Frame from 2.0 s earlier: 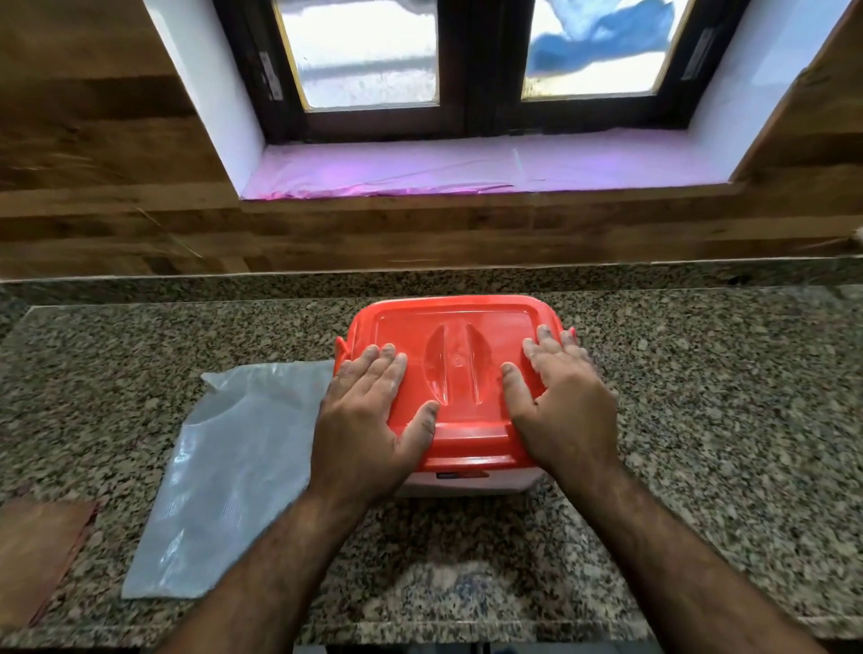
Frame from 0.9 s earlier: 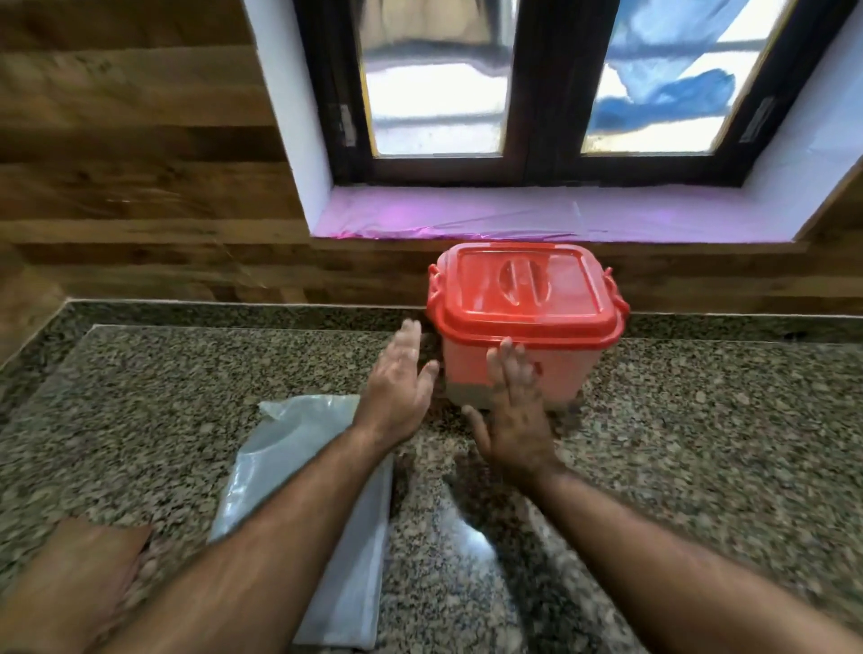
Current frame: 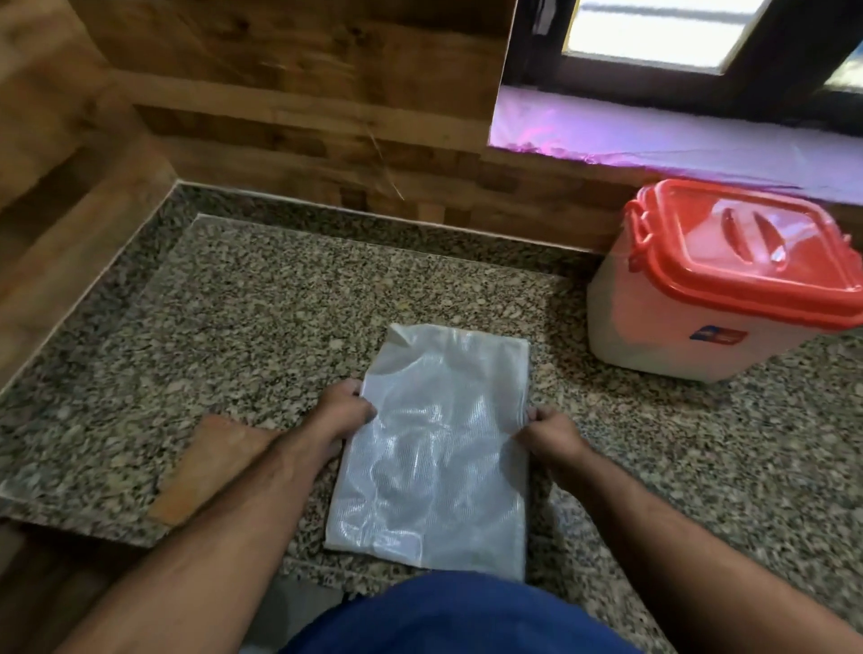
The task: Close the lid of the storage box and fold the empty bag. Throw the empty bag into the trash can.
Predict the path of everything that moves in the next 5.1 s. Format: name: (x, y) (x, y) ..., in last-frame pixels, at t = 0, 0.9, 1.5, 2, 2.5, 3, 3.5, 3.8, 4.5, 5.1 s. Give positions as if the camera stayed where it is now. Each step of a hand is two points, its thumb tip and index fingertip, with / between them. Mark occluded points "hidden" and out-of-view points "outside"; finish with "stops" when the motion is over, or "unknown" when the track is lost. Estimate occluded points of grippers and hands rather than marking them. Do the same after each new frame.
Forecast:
white plastic bag: (438, 448) (454, 465) (460, 487) (451, 450) (475, 411) (479, 447) (471, 489) (340, 647) outside outside
left hand: (367, 419)/(379, 400) (373, 420)/(380, 417) (459, 449)/(459, 422) (435, 409)/(435, 401) (439, 399)/(442, 374) (424, 406)/(437, 395) (387, 465)/(407, 447) (275, 612)/(276, 559) outside outside
right hand: (520, 443)/(519, 439) (547, 425)/(533, 432) (514, 461)/(514, 445) (560, 399)/(579, 388) (509, 421)/(507, 385) (539, 416)/(520, 400) (504, 464)/(477, 444) (394, 577)/(344, 540) outside outside

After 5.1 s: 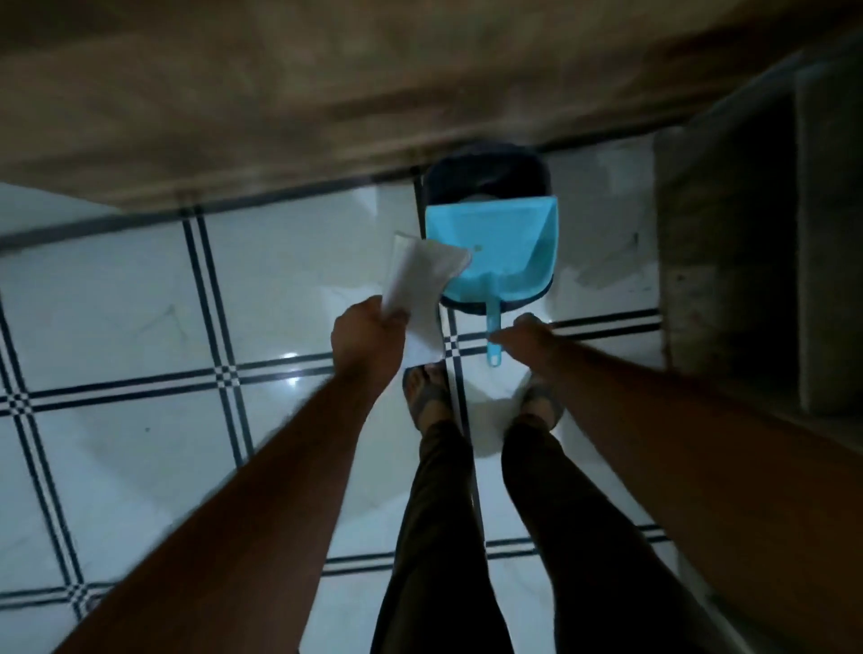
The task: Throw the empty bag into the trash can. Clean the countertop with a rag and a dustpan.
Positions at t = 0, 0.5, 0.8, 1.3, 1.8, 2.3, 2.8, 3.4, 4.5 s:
white plastic bag: (421, 290) (456, 255) (515, 200) (492, 233) (495, 239) (495, 239) hidden hidden hidden
blue dustpan: (494, 251) (588, 215) (656, 241) (634, 264) (714, 188) hidden hidden outside outside
left hand: (399, 312)/(395, 317) (425, 281)/(425, 287) (496, 232)/(489, 226) (494, 261)/(477, 250) (537, 242)/(525, 255) unknown
right hand: (479, 340)/(507, 336) (561, 290)/(563, 303) (622, 303)/(627, 314) (596, 322)/(600, 329) (677, 315)/(685, 325) unknown

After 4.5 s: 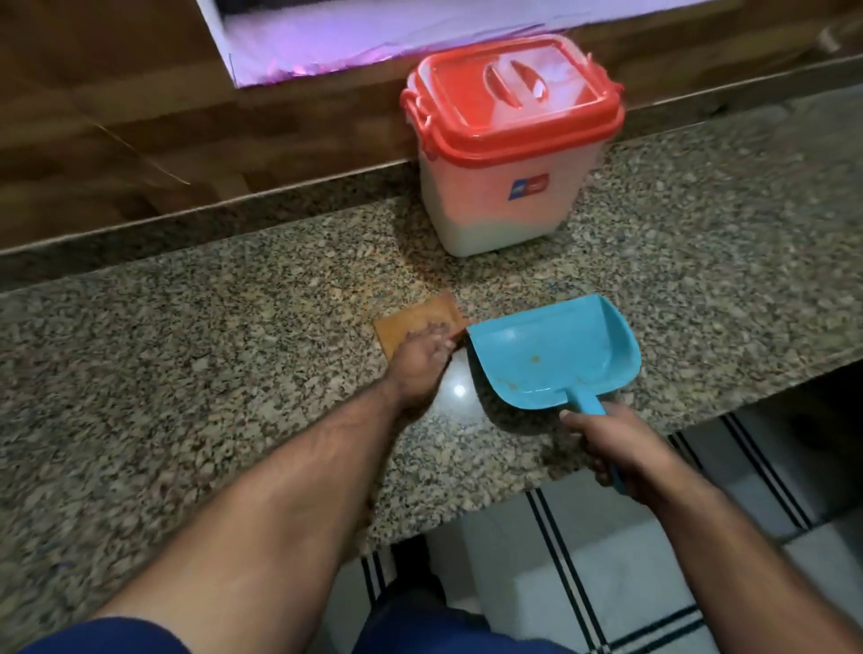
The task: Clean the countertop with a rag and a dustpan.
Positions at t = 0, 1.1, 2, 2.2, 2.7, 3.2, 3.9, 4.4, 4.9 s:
blue dustpan: (556, 353) (618, 598) (568, 532) (587, 530) (582, 526) (572, 525) (572, 518) (591, 514) (630, 507)
orange-brown rag: (421, 325) (367, 454) (499, 424) (584, 504) (543, 488) (495, 416) (454, 479) (562, 454) (613, 443)
left hand: (446, 346)/(448, 339) (356, 448)/(364, 430) (506, 434)/(501, 412) (547, 463)/(574, 460) (532, 546)/(522, 463) (474, 420)/(487, 405) (444, 476)/(461, 454) (552, 453)/(551, 443) (591, 438)/(599, 440)
right hand: (566, 420)/(570, 427) outside (582, 595)/(586, 608) (579, 587)/(585, 601) (583, 587)/(586, 594) (584, 584)/(587, 587) (580, 573)/(581, 578) (599, 572)/(598, 567) (649, 559)/(645, 554)

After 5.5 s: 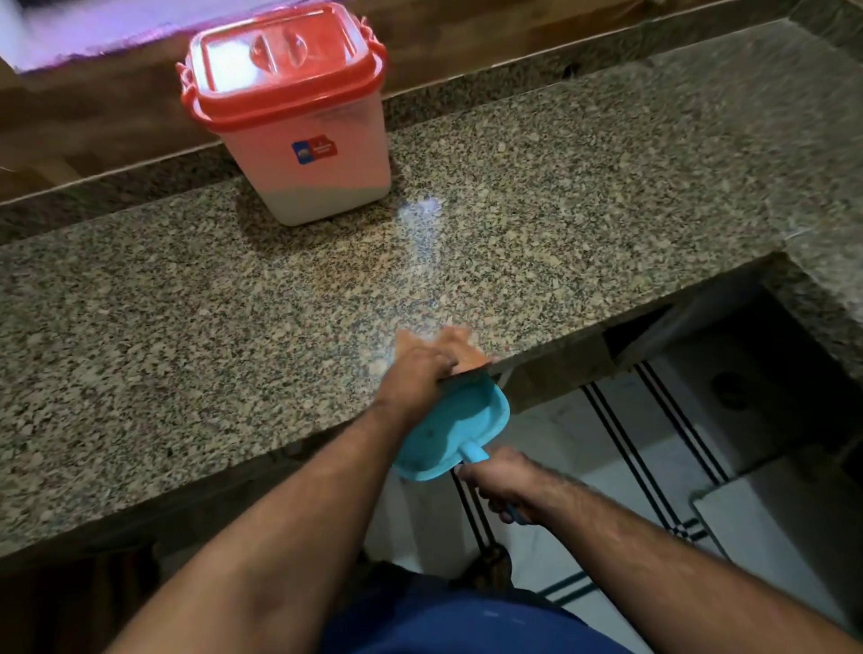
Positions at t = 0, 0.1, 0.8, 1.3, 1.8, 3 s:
blue dustpan: (452, 429) (439, 432) (394, 460) (324, 516) outside outside
orange-brown rag: (452, 351) (423, 366) (404, 403) (250, 493) outside outside
left hand: (444, 377)/(455, 369) (409, 388)/(422, 379) (365, 419)/(378, 419) (237, 519)/(250, 501) outside outside
right hand: (466, 472)/(469, 470) (464, 474)/(468, 472) (420, 497)/(422, 497) (346, 571)/(356, 576) outside outside

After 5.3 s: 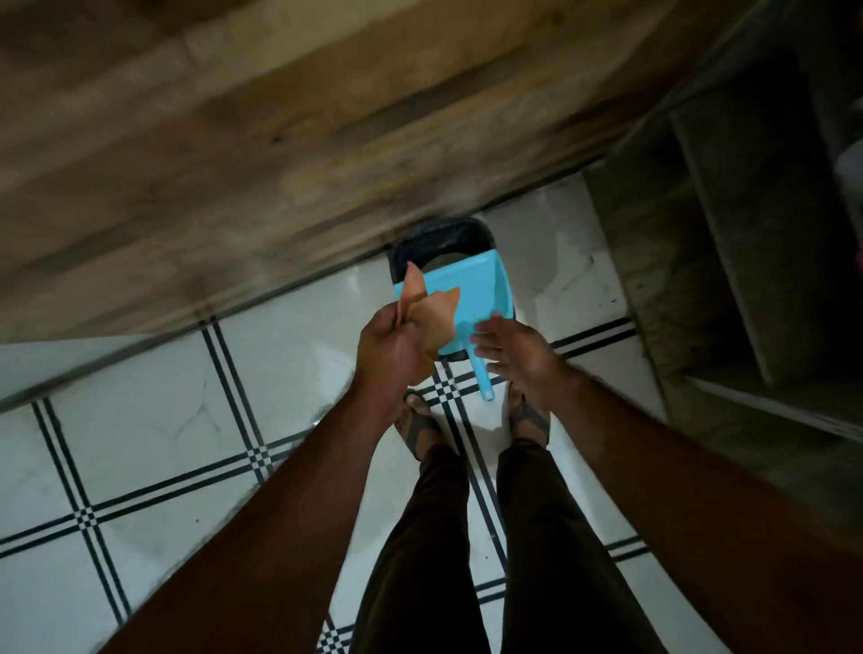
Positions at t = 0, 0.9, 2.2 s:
orange-brown rag: (429, 310) hidden outside

